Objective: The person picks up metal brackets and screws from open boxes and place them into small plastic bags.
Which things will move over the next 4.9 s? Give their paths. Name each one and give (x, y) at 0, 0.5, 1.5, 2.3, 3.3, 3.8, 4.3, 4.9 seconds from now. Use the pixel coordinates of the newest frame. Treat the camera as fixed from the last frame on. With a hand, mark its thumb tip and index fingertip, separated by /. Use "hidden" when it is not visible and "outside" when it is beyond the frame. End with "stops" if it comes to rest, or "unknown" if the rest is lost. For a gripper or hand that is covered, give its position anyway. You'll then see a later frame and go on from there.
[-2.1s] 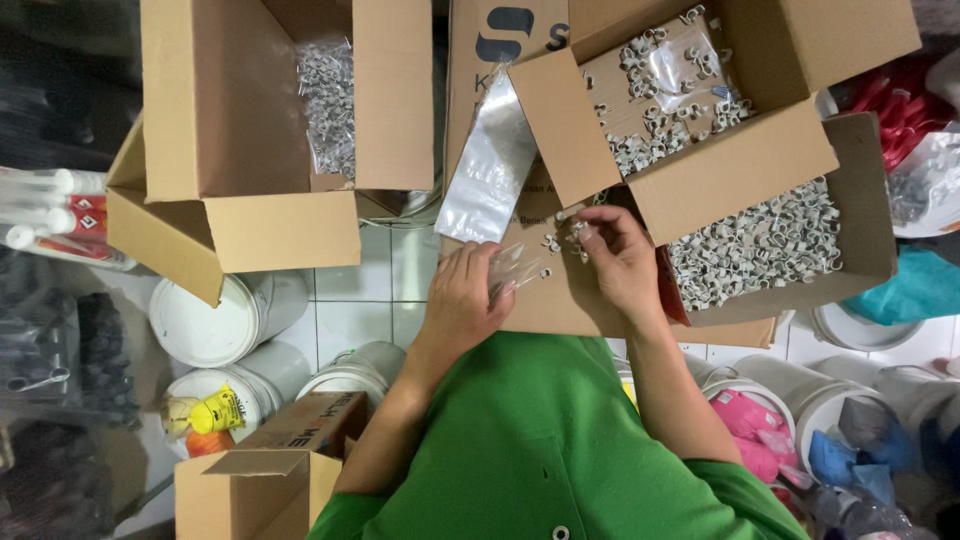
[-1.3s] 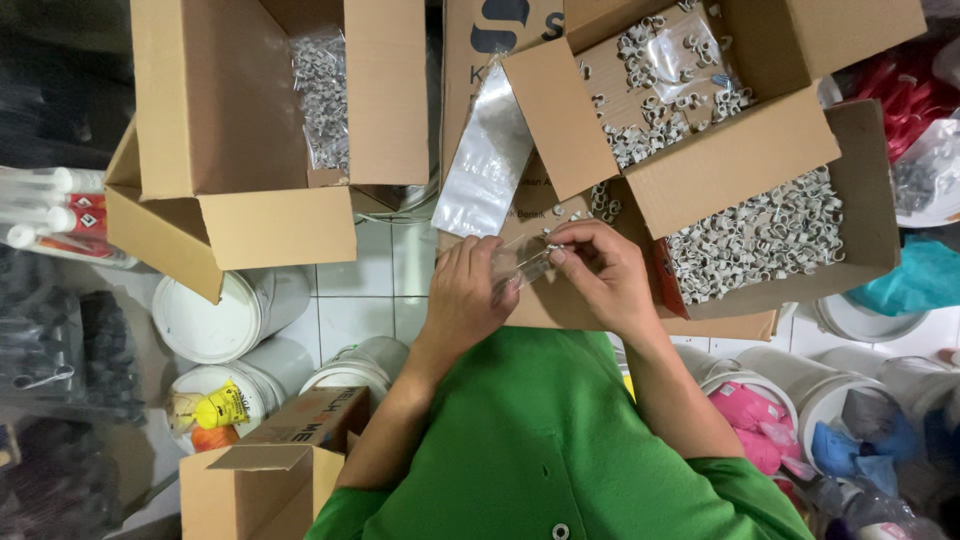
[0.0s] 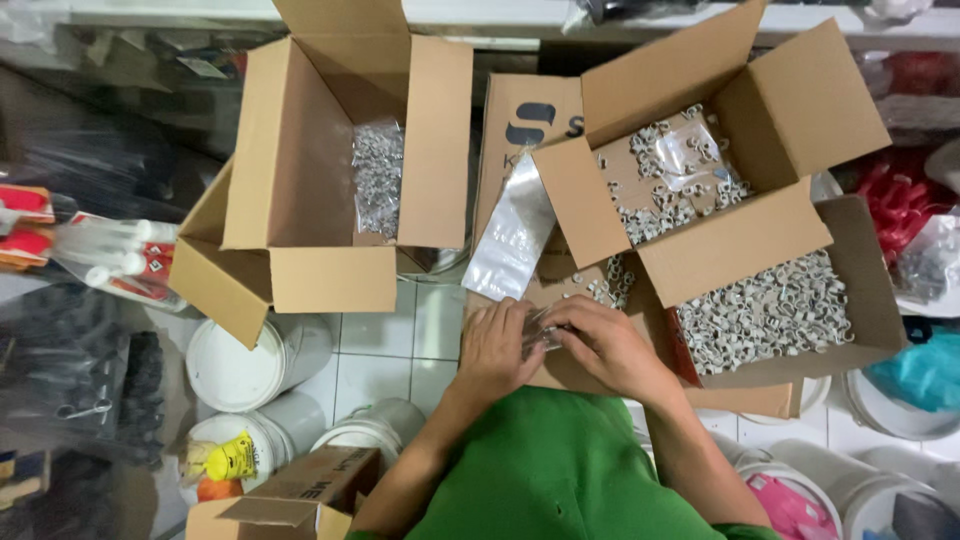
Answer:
small clear plastic bag: (538, 333) (538, 334) (541, 308) (536, 318) (547, 317) (542, 315) (535, 317) (531, 319)
small grey-white clips: hidden hidden hidden hidden (587, 302) (557, 307) hidden hidden
left hand: (540, 344)/(527, 305) (541, 342)/(529, 305) (543, 317)/(527, 283) (544, 325)/(524, 290) (545, 323)/(530, 284) (542, 317)/(528, 283) (545, 319)/(530, 287) (536, 322)/(522, 285)
right hand: (557, 336)/(548, 323) (556, 336)/(546, 325) (579, 307)/(579, 292) (572, 311)/(570, 289) (590, 308)/(591, 294) (568, 318)/(566, 304) (559, 325)/(552, 304) (575, 324)/(567, 304)

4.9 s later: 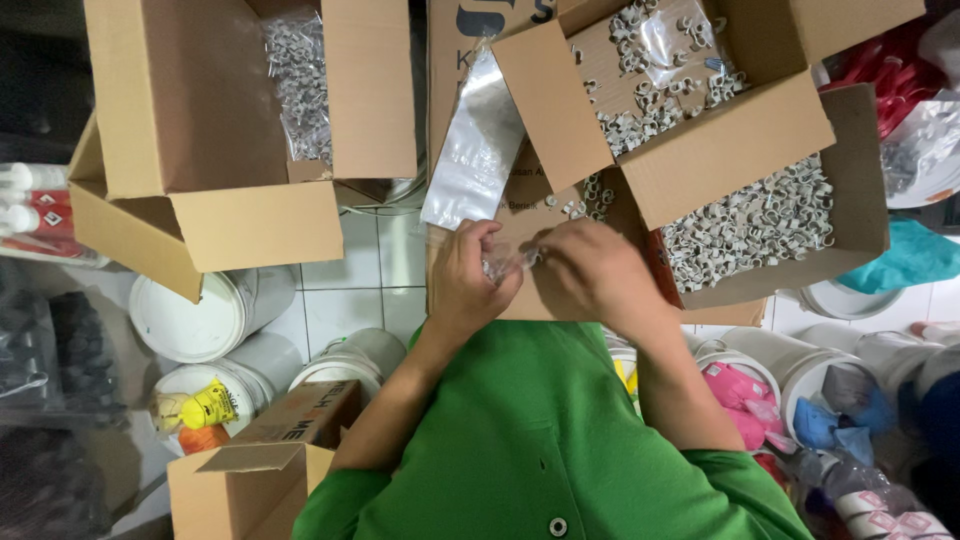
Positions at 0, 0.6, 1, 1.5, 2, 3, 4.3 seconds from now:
small grey-white clips: hidden hidden hidden hidden hidden (572, 225) (519, 243)
right hand: (555, 264)/(546, 244) (559, 214)/(545, 195) (559, 223)/(546, 206) (552, 217)/(551, 204) (530, 248)/(535, 226) (586, 215)/(580, 203) (531, 255)/(522, 230)

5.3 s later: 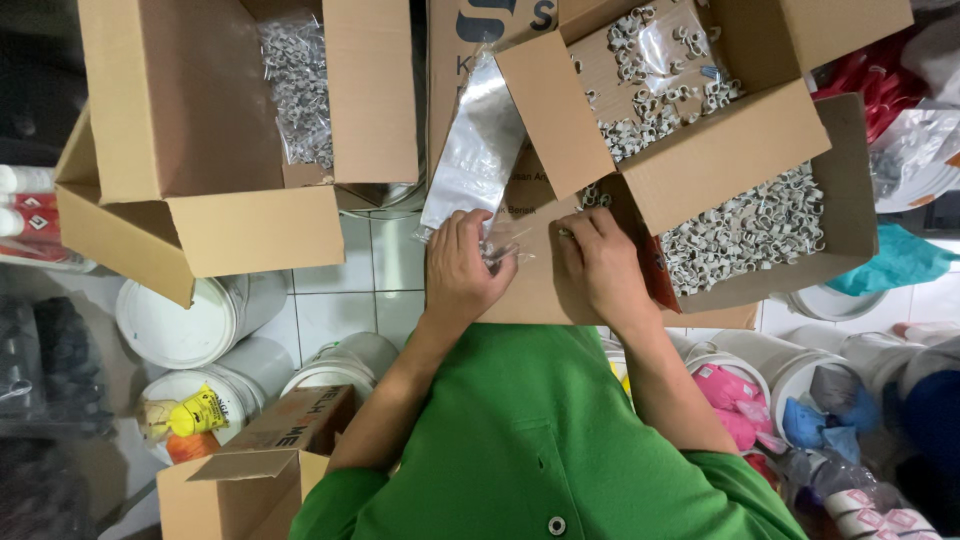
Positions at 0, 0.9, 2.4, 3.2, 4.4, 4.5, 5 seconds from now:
small grey-white clips: (564, 231) (520, 259) hidden hidden hidden hidden hidden
right hand: (564, 238)/(561, 224) (534, 290)/(527, 272) (560, 232)/(560, 217) (580, 227)/(571, 212) (577, 232)/(581, 200) (573, 229)/(574, 202) (576, 222)/(574, 211)

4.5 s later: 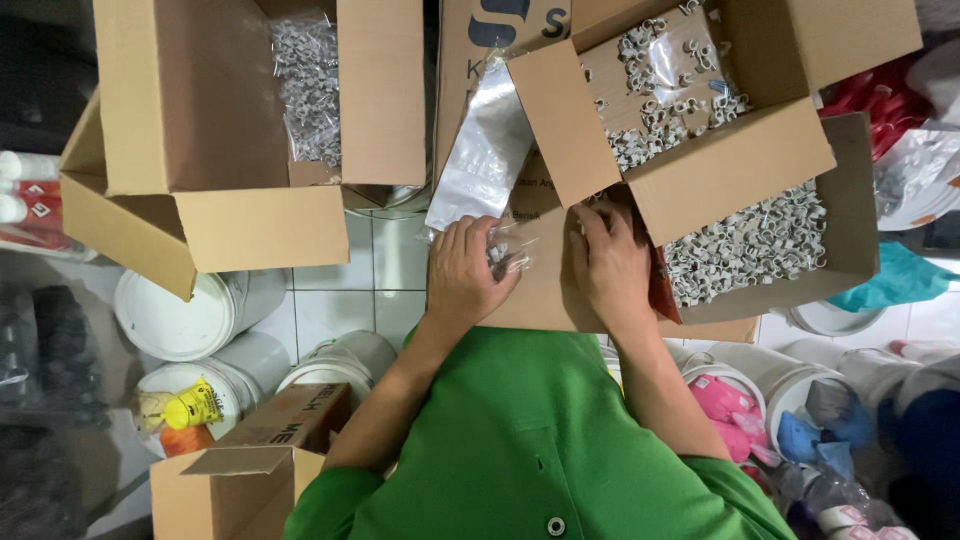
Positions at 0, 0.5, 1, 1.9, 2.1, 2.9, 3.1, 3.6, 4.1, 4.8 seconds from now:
small clear plastic bag: (507, 247) (508, 248) (507, 245) (509, 247) (506, 247) (511, 250) (514, 256) (509, 260) (513, 266) (511, 273)
small grey-white clips: hidden (580, 224) (573, 225) (537, 244) (524, 252) hidden hidden hidden hidden hidden
left hand: (515, 261)/(494, 219) (515, 261)/(494, 219) (513, 258)/(493, 217) (516, 259)/(492, 216) (512, 255)/(491, 217) (508, 256)/(503, 228) (500, 246)/(503, 250) (508, 261)/(504, 258) stops
right hand: (577, 235)/(580, 208) (580, 228)/(579, 216) (573, 230)/(572, 219) (537, 248)/(538, 232) (538, 255)/(530, 236) (543, 244)/(547, 219) (544, 257)/(549, 228) (576, 230)/(577, 208) (564, 224)/(570, 208) (566, 248)/(574, 235)

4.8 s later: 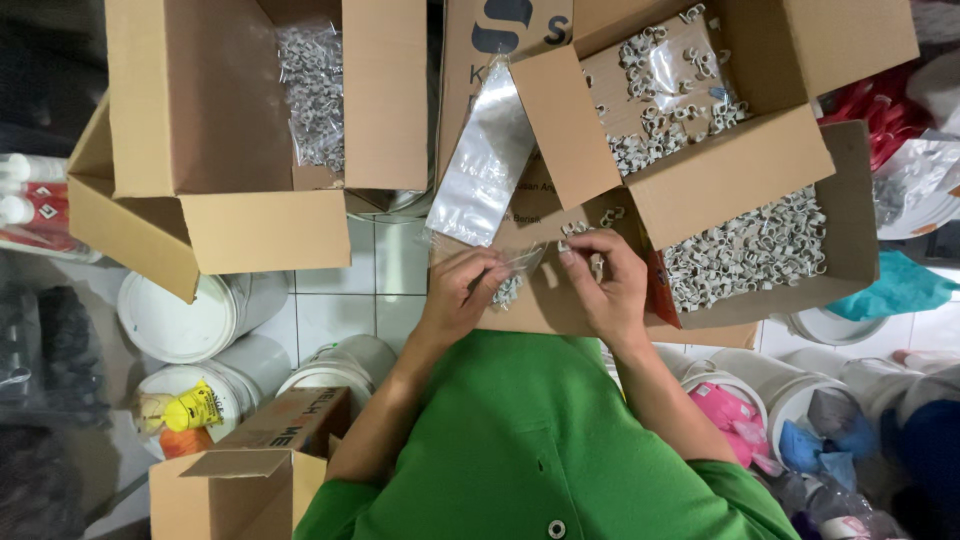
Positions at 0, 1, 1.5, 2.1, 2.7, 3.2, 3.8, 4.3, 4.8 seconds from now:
small clear plastic bag: (511, 279) (513, 276) (516, 269) (520, 261) (505, 264) (511, 257) (499, 256) (496, 266) (513, 262)
small grey-white clips: (564, 246) (529, 266) (523, 268) hidden hidden hidden hidden hidden hidden
left hand: (506, 270)/(501, 268) (509, 279)/(503, 273) (511, 275)/(503, 268) (504, 269)/(501, 260) (504, 278)/(496, 247) (492, 263)/(491, 257) (478, 257)/(475, 246) (467, 256)/(442, 218) (493, 269)/(464, 225)
right hand: (567, 255)/(575, 242) (546, 271)/(542, 256) (543, 267)/(540, 256) (566, 248)/(563, 228) (542, 253)/(538, 248) (533, 273)/(533, 252) (529, 255)/(528, 249) (528, 266)/(518, 251) (536, 250)/(528, 244)

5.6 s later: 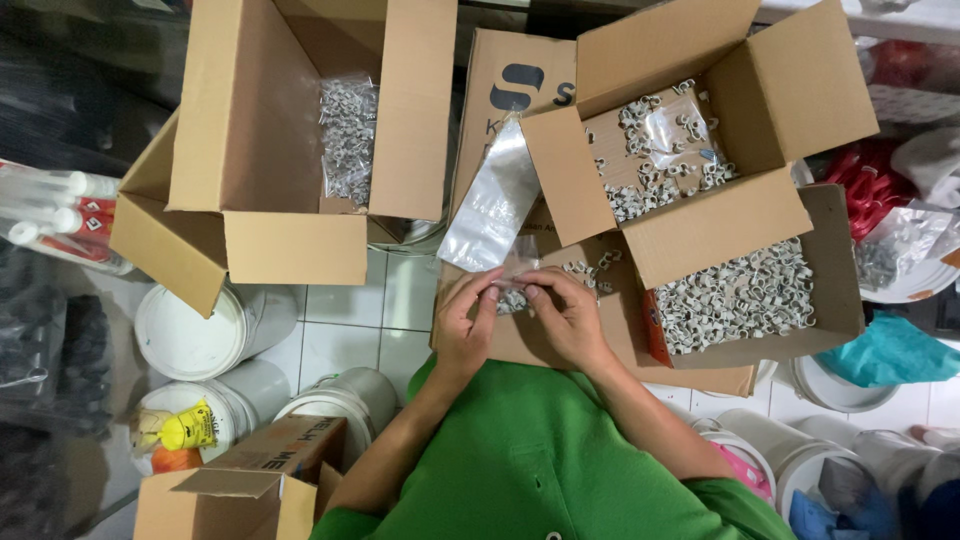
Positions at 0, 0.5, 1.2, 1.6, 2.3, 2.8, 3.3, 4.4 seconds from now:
small clear plastic bag: (513, 289) (515, 282) (512, 282) (516, 296) (513, 283) (514, 297) (382, 302) (295, 97)
left hand: (493, 289)/(498, 268) (500, 293)/(505, 269) (496, 291)/(497, 278) (498, 289)/(497, 288) (500, 297)/(504, 283) (485, 312)/(495, 295) (349, 317)/(363, 298) (171, 181)/(158, 148)
right hand: (530, 291)/(521, 277) (534, 286)/(527, 272) (534, 292)/(528, 274) (534, 287)/(534, 278) (522, 296)/(520, 269) (522, 309)/(518, 282) (402, 321)/(409, 292) (303, 110)/(311, 101)

